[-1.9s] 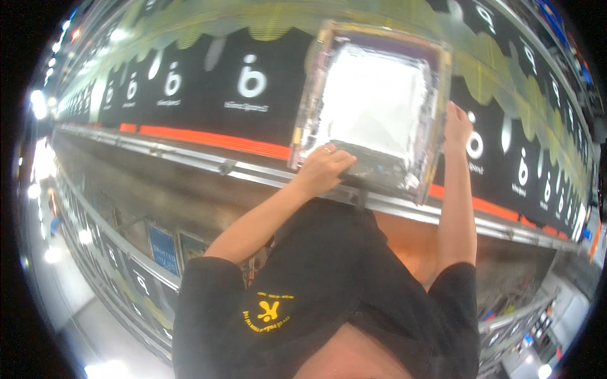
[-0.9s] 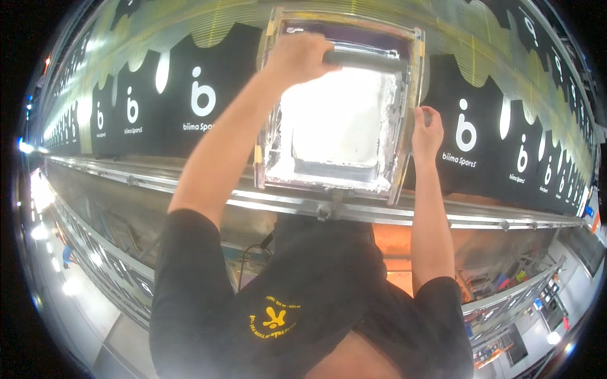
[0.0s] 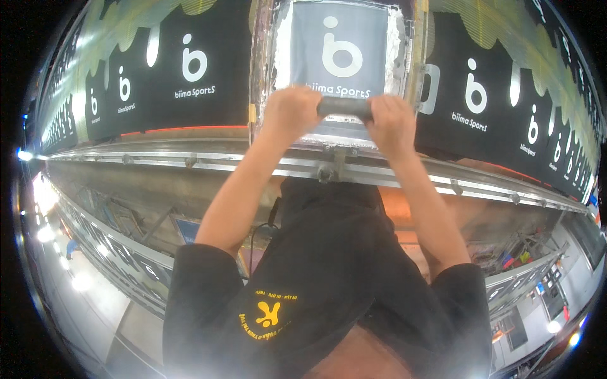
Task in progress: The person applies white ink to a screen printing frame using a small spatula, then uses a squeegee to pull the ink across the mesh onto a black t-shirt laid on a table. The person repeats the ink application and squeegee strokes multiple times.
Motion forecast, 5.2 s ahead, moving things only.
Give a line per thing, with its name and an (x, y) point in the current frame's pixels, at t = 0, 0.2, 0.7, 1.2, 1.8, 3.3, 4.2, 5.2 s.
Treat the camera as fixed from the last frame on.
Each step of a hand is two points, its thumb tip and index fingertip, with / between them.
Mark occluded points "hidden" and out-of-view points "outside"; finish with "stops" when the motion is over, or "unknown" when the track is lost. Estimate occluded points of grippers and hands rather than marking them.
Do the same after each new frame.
screen printing frame with white ink: (339, 57) (339, 57) (339, 57) (339, 57) (339, 57) (218, 84) (196, 69) (168, 70)
dark-handled squeegee: (341, 108) (340, 146) outside (343, 56) (344, 106) (216, 150) (189, 14) (184, 114)
left hand: (322, 109)/(316, 99) (316, 155)/(321, 142) (336, 17)/outside (334, 63)/(315, 50) (335, 127)/(312, 106) (198, 153)/(197, 140) (181, 25)/(177, 19) (175, 125)/(174, 115)
right hand: (364, 114)/(370, 104) (370, 163)/(369, 152) (364, 11)/(380, 1) (365, 67)/(378, 58) (359, 121)/(380, 112) (302, 48)/(307, 48) (255, 46)/(271, 45) (200, 119)/(195, 117)

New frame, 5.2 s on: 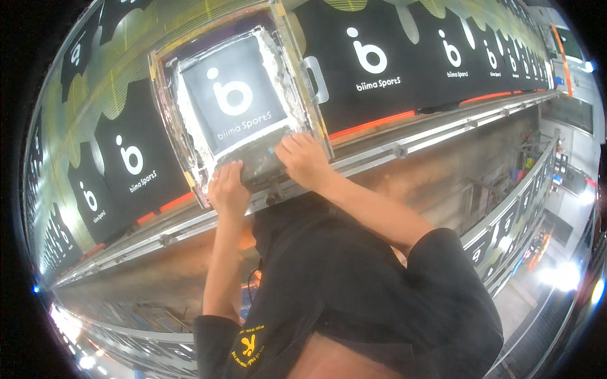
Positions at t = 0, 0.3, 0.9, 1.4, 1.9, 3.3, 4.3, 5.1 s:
screen printing frame with white ink: (237, 99) (237, 99) (237, 99) (237, 99) (243, 114) (161, 160) (149, 166) (149, 166)
dark-handled squeegee: (258, 159) (264, 165) (241, 62) (261, 137) (253, 104) (200, 203) (141, 106) (191, 225)
left hand: (242, 178)/(240, 165) (257, 173)/(238, 169) (235, 81)/(216, 76) (262, 154)/(239, 152) (246, 119)/(232, 104) (192, 217)/(187, 200) (139, 119)/(132, 117) (183, 233)/(176, 225)
right hand: (286, 158)/(283, 155) (287, 161)/(288, 148) (258, 69)/(268, 53) (281, 142)/(295, 124) (327, 60)/(335, 66) (238, 96)/(241, 96) (147, 104)/(151, 85) (213, 228)/(200, 217)

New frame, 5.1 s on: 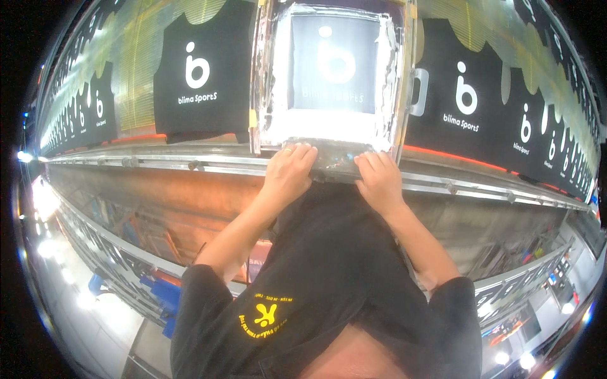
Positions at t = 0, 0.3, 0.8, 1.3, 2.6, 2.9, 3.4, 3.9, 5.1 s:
screen printing frame with white ink: (334, 70) (334, 70) (334, 70) (334, 70) (337, 72) (298, 66) (227, 76) (229, 81) (220, 73)
dark-handled squeegee: (334, 161) (347, 66) (352, 42) (338, 107) (342, 137) (305, 136) (230, 135) (230, 22) (225, 131)
left hand: (310, 164)/(311, 152) (339, 77)/(317, 61) (340, 53)/(320, 37) (331, 120)/(309, 104) (316, 154)/(325, 134) (281, 147)/(286, 126) (211, 136)/(215, 124) (221, 30)/(214, 24) (217, 134)/(208, 124)
right hand: (358, 177)/(358, 159) (366, 77)/(382, 62) (367, 57)/(383, 46) (352, 118)/(372, 110) (433, 57)/(429, 62) (398, 52)/(397, 56) (308, 61)/(315, 63) (294, 42)/(313, 39) (241, 135)/(246, 120)

